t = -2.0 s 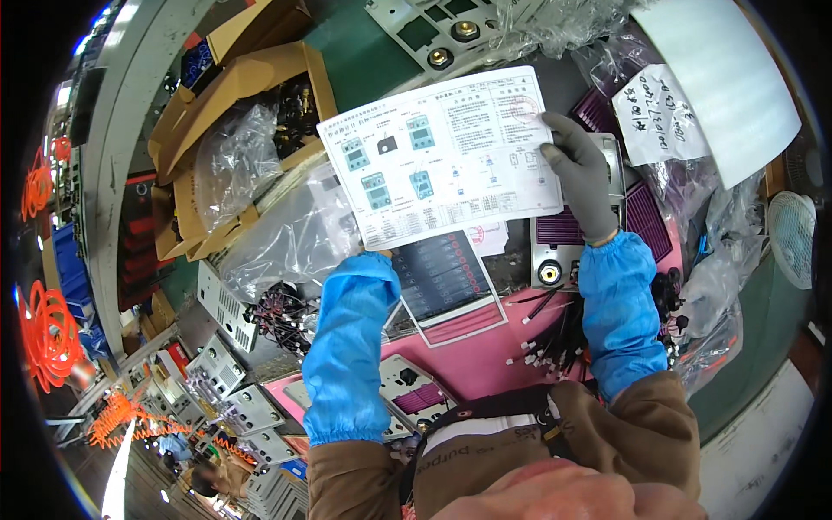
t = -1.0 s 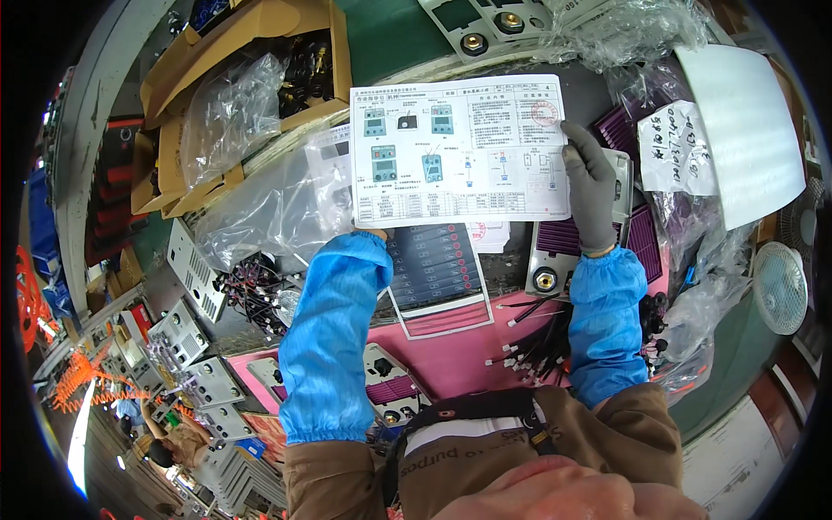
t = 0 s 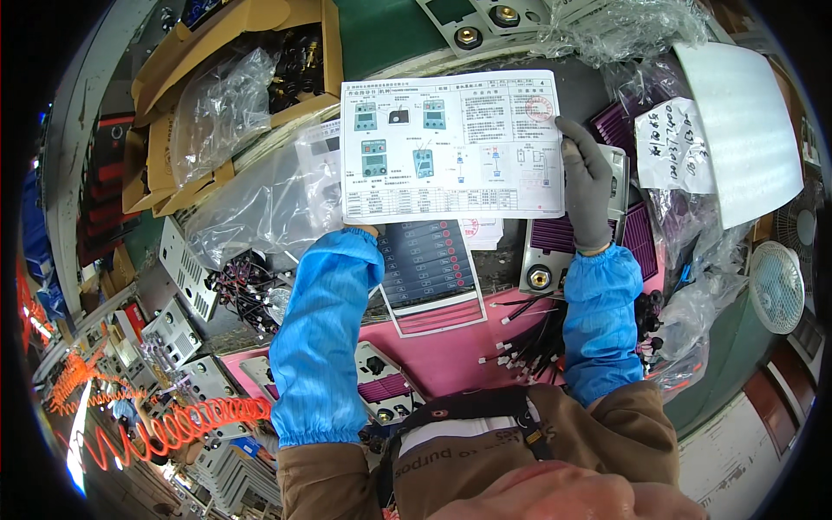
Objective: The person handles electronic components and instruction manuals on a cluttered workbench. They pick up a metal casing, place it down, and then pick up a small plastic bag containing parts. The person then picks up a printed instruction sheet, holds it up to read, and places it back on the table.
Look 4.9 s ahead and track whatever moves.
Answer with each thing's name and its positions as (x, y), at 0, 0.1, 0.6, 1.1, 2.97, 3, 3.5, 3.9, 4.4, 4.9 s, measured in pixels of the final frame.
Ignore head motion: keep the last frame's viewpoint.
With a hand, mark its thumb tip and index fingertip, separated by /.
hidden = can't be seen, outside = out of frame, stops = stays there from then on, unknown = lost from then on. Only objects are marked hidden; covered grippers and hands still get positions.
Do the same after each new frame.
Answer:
printed instruction sheet with teal diagrams: (451, 146) (451, 146) (451, 146) (451, 146) (394, 228) (397, 223) stops
right hand: (567, 145)/(559, 125) (568, 145)/(558, 125) (568, 145)/(558, 125) (566, 146)/(558, 126) (529, 249)/(521, 224) (530, 263)/(523, 239) (524, 317)/(519, 296) (496, 334)/(483, 319) (491, 323)/(479, 310) (491, 323)/(479, 311)

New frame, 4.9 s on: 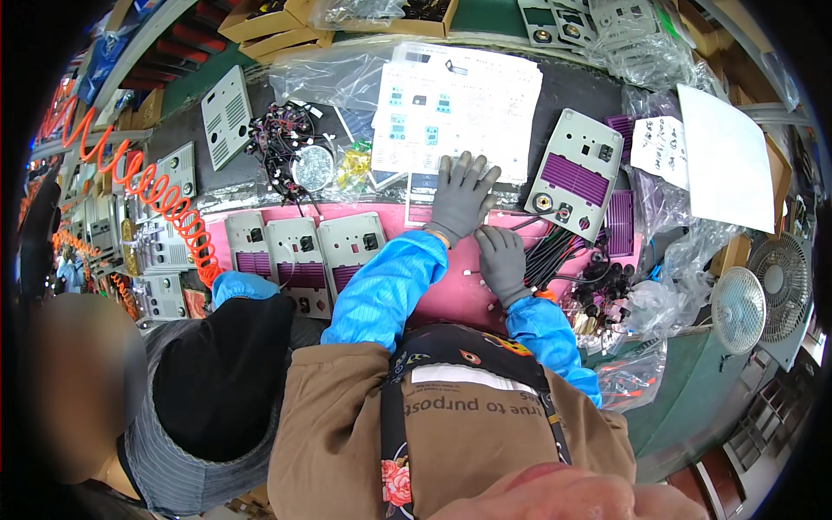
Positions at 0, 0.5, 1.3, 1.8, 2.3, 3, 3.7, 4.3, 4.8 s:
printed instruction sheet with teal diagrams: (455, 120) (455, 120) (453, 125) (452, 123) (450, 123) (466, 105) (460, 98) (454, 68) (454, 72)
left hand: (493, 197)/(496, 170) (493, 197)/(495, 173) (494, 212)/(499, 188) (489, 203)/(490, 176) (491, 201)/(489, 167) (510, 166)/(515, 145) (509, 148)/(513, 129) (510, 98)/(511, 83) (512, 76)/(499, 54)
right hand: (483, 249)/(478, 232) (487, 249)/(482, 229) (532, 170)/(522, 153) (530, 169)/(523, 150) (528, 168)/(523, 151) (546, 150)/(538, 134) (543, 135)/(534, 119) (544, 84)/(526, 67) (537, 83)/(524, 66)

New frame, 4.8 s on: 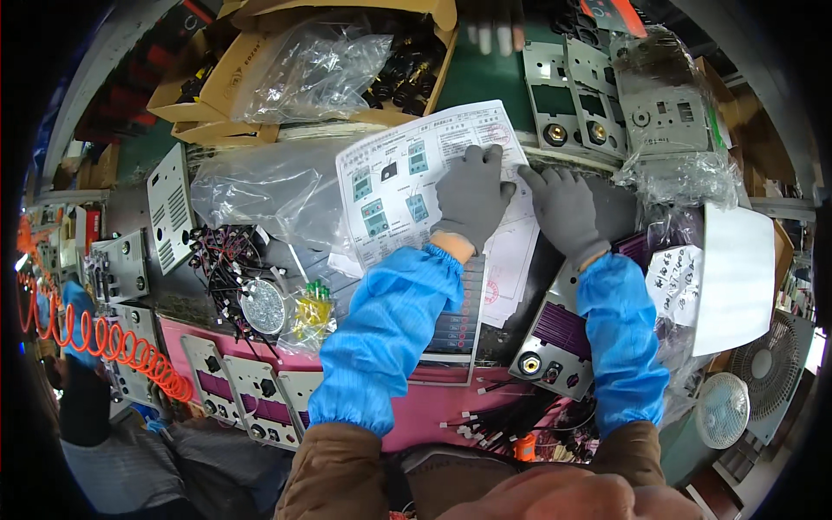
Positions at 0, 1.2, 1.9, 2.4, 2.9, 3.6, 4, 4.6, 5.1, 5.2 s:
printed instruction sheet with teal diagrams: (434, 179) (430, 184) (439, 189) (455, 151) stops
left hand: (509, 187)/(495, 153) (509, 187)/(491, 147) (518, 228)/(513, 185) (468, 327)/(478, 303) (462, 324)/(468, 297) (464, 326)/(470, 301) (464, 326)/(468, 300) (460, 326)/(468, 303) (466, 328)/(476, 306) (467, 329)/(477, 307)
right hand: (539, 193)/(525, 168) (535, 175)/(520, 172) (527, 174)/(518, 162) (512, 281)/(517, 253) (461, 324)/(470, 299) unknown

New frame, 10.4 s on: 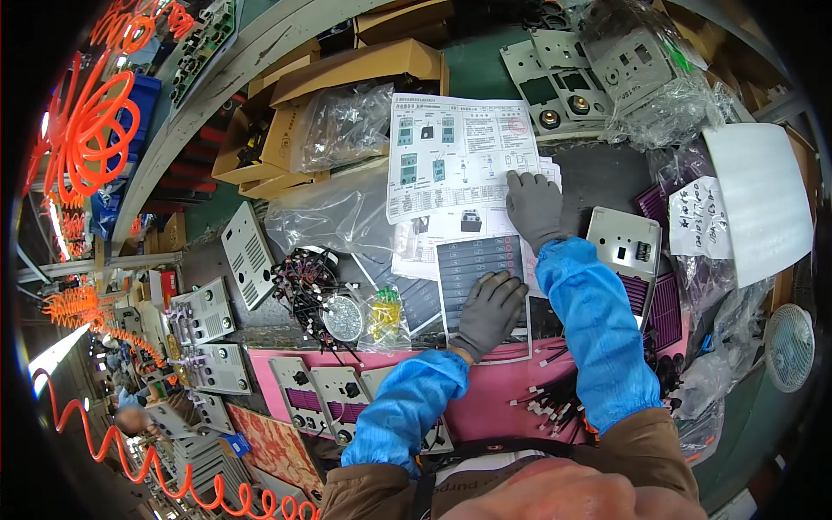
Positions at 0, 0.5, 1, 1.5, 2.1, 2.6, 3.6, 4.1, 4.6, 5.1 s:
right hand: (511, 194)/(512, 174) (510, 195)/(512, 174) (510, 194)/(513, 174) (512, 193)/(513, 174) (515, 193)/(515, 176) (513, 193)/(514, 175) (513, 193)/(513, 168) (517, 195)/(517, 168) (516, 195)/(516, 168) (563, 192)/(550, 160)

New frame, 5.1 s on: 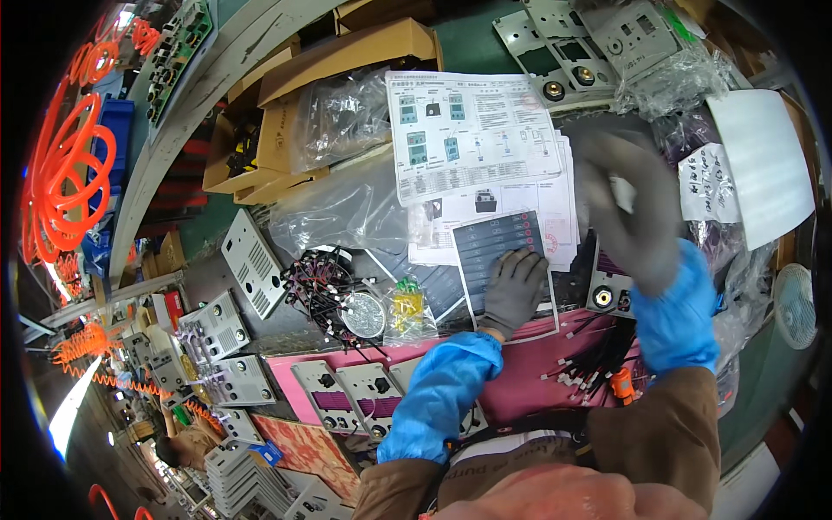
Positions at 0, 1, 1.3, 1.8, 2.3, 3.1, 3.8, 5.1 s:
right hand: (597, 174)/(585, 142) (714, 341)/(719, 341) (632, 223)/(626, 198) (546, 140)/(529, 133) (557, 150)/(539, 135) (545, 188)/(547, 173) stops

